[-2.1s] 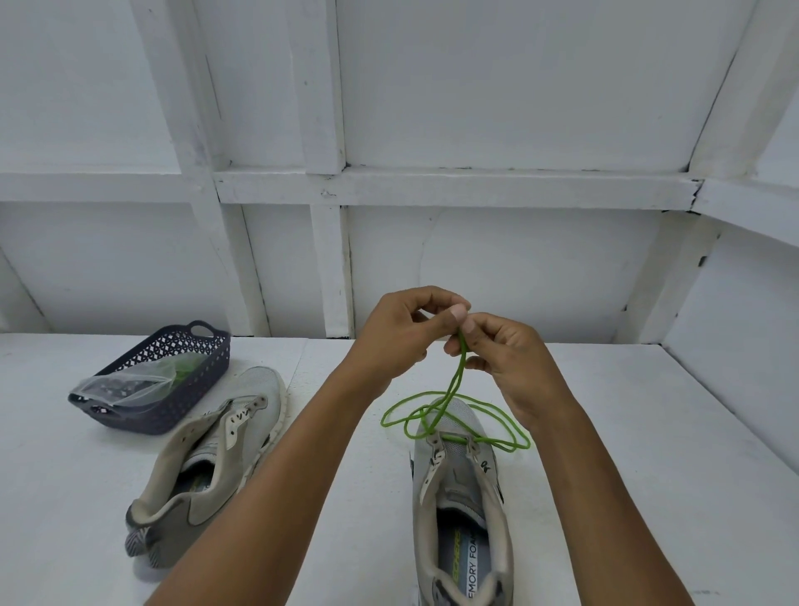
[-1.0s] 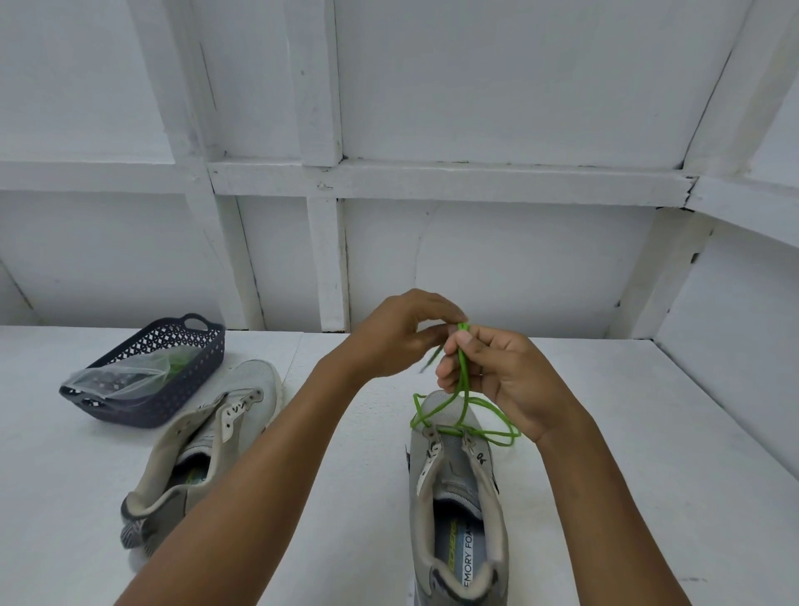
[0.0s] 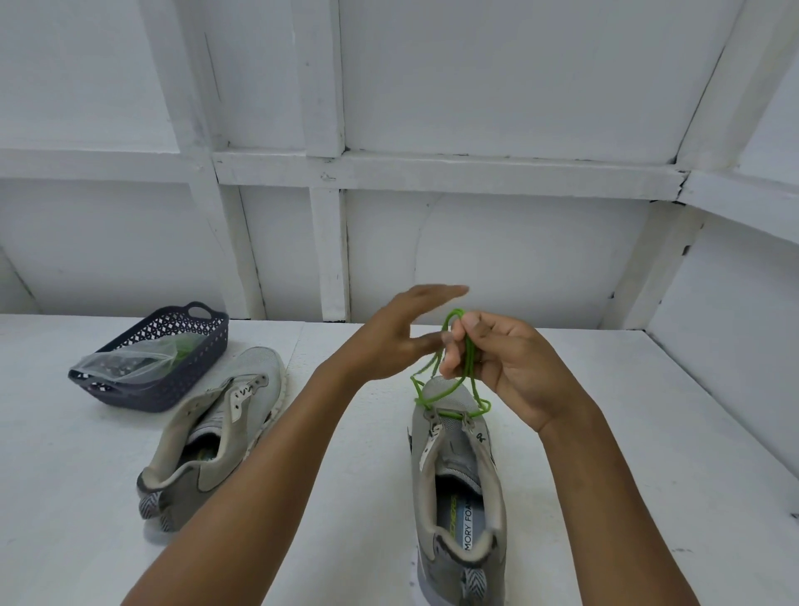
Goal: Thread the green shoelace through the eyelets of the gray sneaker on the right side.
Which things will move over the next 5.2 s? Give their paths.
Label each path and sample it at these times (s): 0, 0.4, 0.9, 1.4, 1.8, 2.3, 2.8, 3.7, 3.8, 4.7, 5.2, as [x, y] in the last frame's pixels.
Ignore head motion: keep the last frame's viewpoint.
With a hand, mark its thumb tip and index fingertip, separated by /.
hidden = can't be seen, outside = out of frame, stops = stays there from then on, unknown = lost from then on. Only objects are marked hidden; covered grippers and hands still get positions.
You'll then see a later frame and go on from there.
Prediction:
green shoelace: [462, 369] [463, 371] [463, 371] [464, 362] [458, 339] [459, 329] [453, 339] [472, 332] [472, 333] [470, 343] [476, 330]
left hand: [452, 332]/[464, 294] [451, 328]/[466, 342] [464, 319]/[479, 310] [446, 319]/[461, 324] [447, 268]/[461, 272] [429, 334]/[440, 331] [433, 341]/[432, 349] [464, 269]/[472, 274] [461, 274]/[471, 279] [411, 292]/[418, 300] [399, 281]/[409, 298]
right hand: [465, 317]/[452, 340] [474, 314]/[458, 336] [474, 314]/[460, 332] [468, 313]/[451, 331] [472, 287]/[458, 301] [475, 270]/[462, 278] [466, 264]/[454, 272] [470, 262]/[461, 277] [472, 262]/[460, 278] [468, 263]/[457, 278] [477, 261]/[465, 276]

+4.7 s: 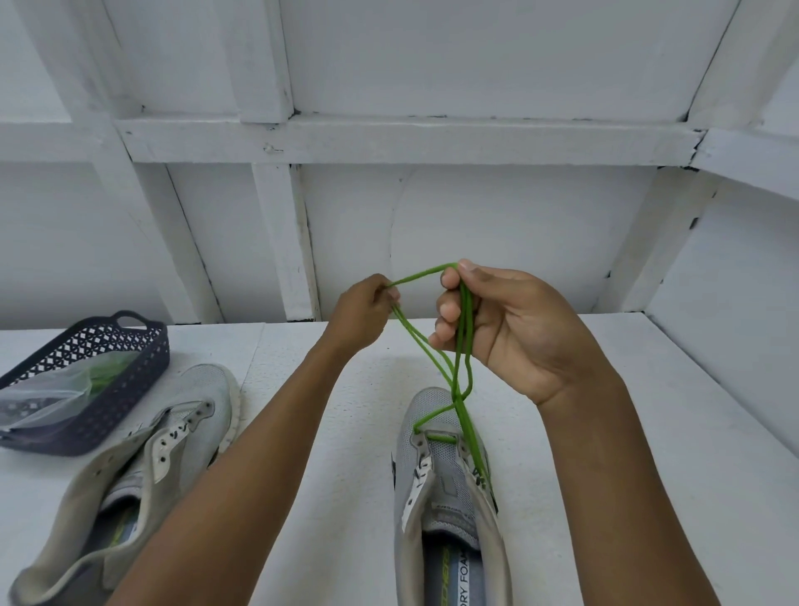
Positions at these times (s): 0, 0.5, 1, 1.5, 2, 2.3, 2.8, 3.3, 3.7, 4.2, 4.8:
green shoelace: [457, 356] [464, 340] [461, 345] [460, 354] [451, 368] [450, 365] [445, 361] [441, 368] [442, 371] [444, 370] [436, 370]
left hand: [385, 288]/[392, 298] [369, 276]/[382, 296] [437, 315]/[446, 249] [437, 281]/[453, 289] [433, 326]/[443, 333] [451, 308]/[471, 294] [435, 303]/[449, 305] [425, 312]/[438, 317] [428, 322]/[439, 314] [405, 347]/[407, 336] [434, 418]/[447, 404]
right hand: [452, 264]/[438, 286] [465, 262]/[449, 284] [454, 267]/[444, 287] [449, 277]/[438, 299] [444, 302]/[432, 321] [451, 299]/[439, 317] [439, 321]/[424, 335] [437, 336]/[419, 350] [441, 349]/[423, 360] [446, 344]/[430, 353] [436, 343]/[419, 353]

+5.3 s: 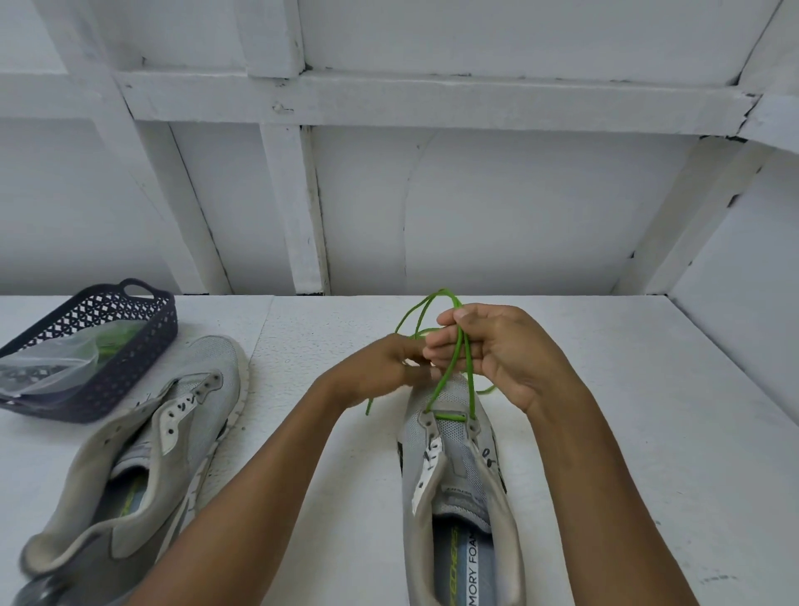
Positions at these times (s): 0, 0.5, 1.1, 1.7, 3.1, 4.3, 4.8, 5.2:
green shoelace: [457, 347] [464, 338] [465, 339] [451, 320] [445, 340] [372, 374] [370, 370] [386, 365]
left hand: [438, 372]/[455, 373] [461, 275]/[472, 285] [472, 292]/[469, 308] [444, 243]/[464, 249] [348, 266]/[340, 270] [247, 273]/[256, 272] [291, 372]/[292, 381] [334, 337]/[334, 340]
right hand: [456, 315]/[437, 326] [463, 307]/[445, 324] [465, 304]/[444, 323] [453, 324]/[440, 347] [537, 325]/[540, 335] [480, 409]/[485, 414] [508, 406]/[506, 398] [469, 402]/[481, 409]

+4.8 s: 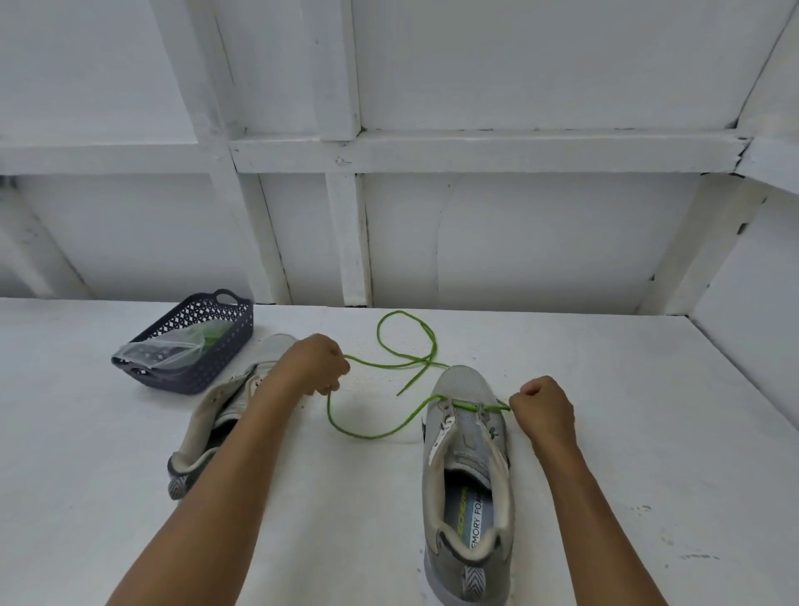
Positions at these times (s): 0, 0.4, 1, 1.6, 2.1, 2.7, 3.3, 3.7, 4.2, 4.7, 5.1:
green shoelace: [402, 365] [415, 362] [420, 380] [401, 381] [405, 385] [404, 382] [415, 388] [403, 419] [406, 427] [383, 372] [383, 371]
gray sneaker: [466, 482] [466, 488] [476, 495] [469, 492] stops
left hand: [341, 363]/[341, 370] [375, 338]/[374, 340] [428, 342]/[424, 338] [456, 341]/[467, 345] [428, 330]/[441, 323] [390, 357]/[397, 344] [438, 356]/[449, 360] [464, 403]/[470, 403] [465, 404]/[468, 406] [465, 410]/[470, 413] [475, 415]/[471, 421]
right hand: [518, 402]/[516, 395] [482, 393]/[492, 400] [474, 417]/[488, 420] [500, 423]/[499, 426] [467, 416]/[487, 426] [495, 422]/[493, 432] [501, 427]/[495, 428] [503, 429]/[492, 425] [503, 428]/[491, 425] [500, 426]/[490, 425] [496, 418]/[489, 424]

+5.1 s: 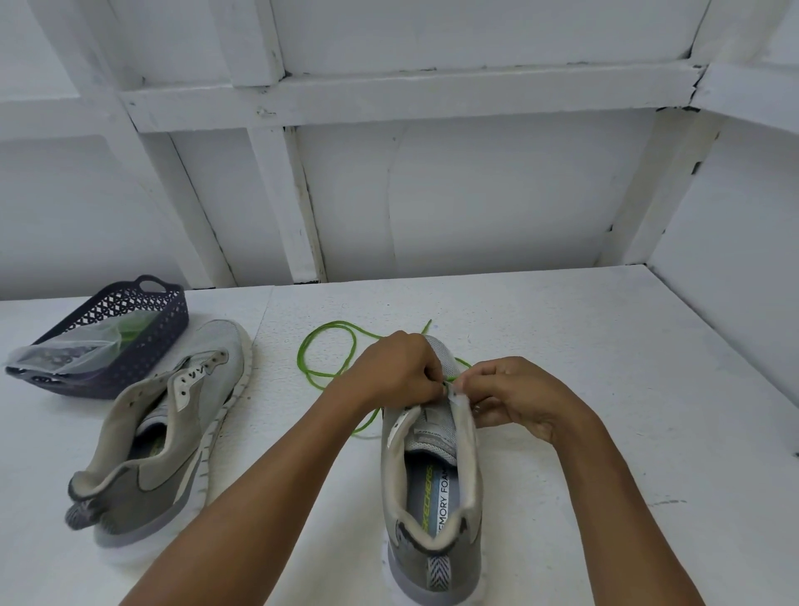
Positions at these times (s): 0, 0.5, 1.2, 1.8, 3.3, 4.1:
green shoelace: [332, 350] [401, 373] [407, 354] [418, 363] [399, 339] [398, 345]
gray sneaker: [432, 467] [436, 446] stops
left hand: [437, 387]/[434, 393] [385, 345]/[395, 342] [368, 331]/[368, 329] [400, 358]/[403, 352] [379, 313]/[383, 305] [352, 270]/[357, 299]
right hand: [459, 388]/[452, 394] [504, 349]/[503, 347] [486, 344]/[485, 355] [460, 341]/[464, 348] [478, 347]/[475, 365] [482, 350]/[485, 358]

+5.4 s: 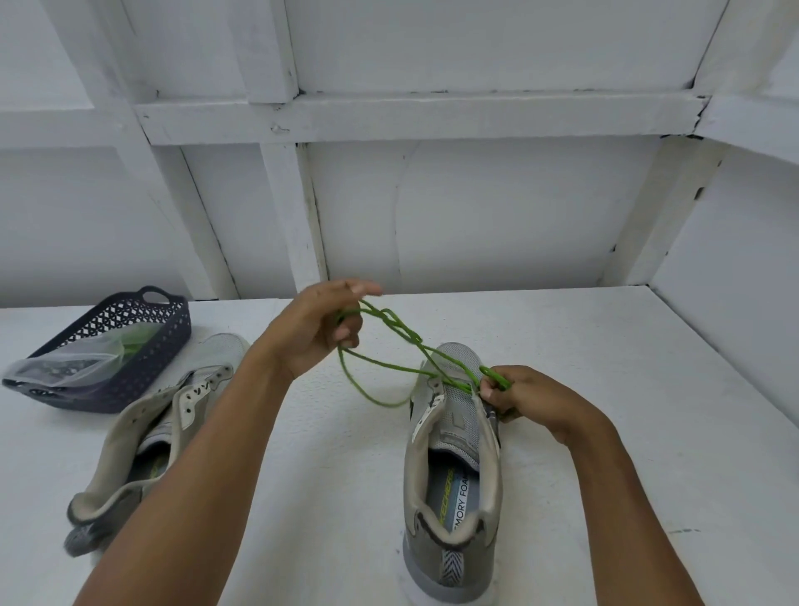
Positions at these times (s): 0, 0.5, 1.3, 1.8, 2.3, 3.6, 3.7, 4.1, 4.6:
green shoelace: [418, 350] [431, 375] [451, 374] [472, 379] [445, 376] [453, 380] [460, 377] [404, 366] [379, 390]
left hand: [365, 292]/[384, 296] [376, 383]/[364, 388] [436, 334]/[417, 357] [449, 319]/[455, 326] [408, 319]/[421, 315] [445, 379]/[450, 373] [452, 389]/[456, 385] [406, 299]/[404, 304] [408, 385]/[403, 382]
right hand: [486, 396]/[489, 396] [492, 389]/[491, 391] [482, 382]/[491, 381] [486, 383]/[488, 380] [490, 401]/[482, 396] [471, 388]/[471, 391] [472, 387]/[472, 391] [475, 388]/[474, 393] [466, 389]/[470, 389]

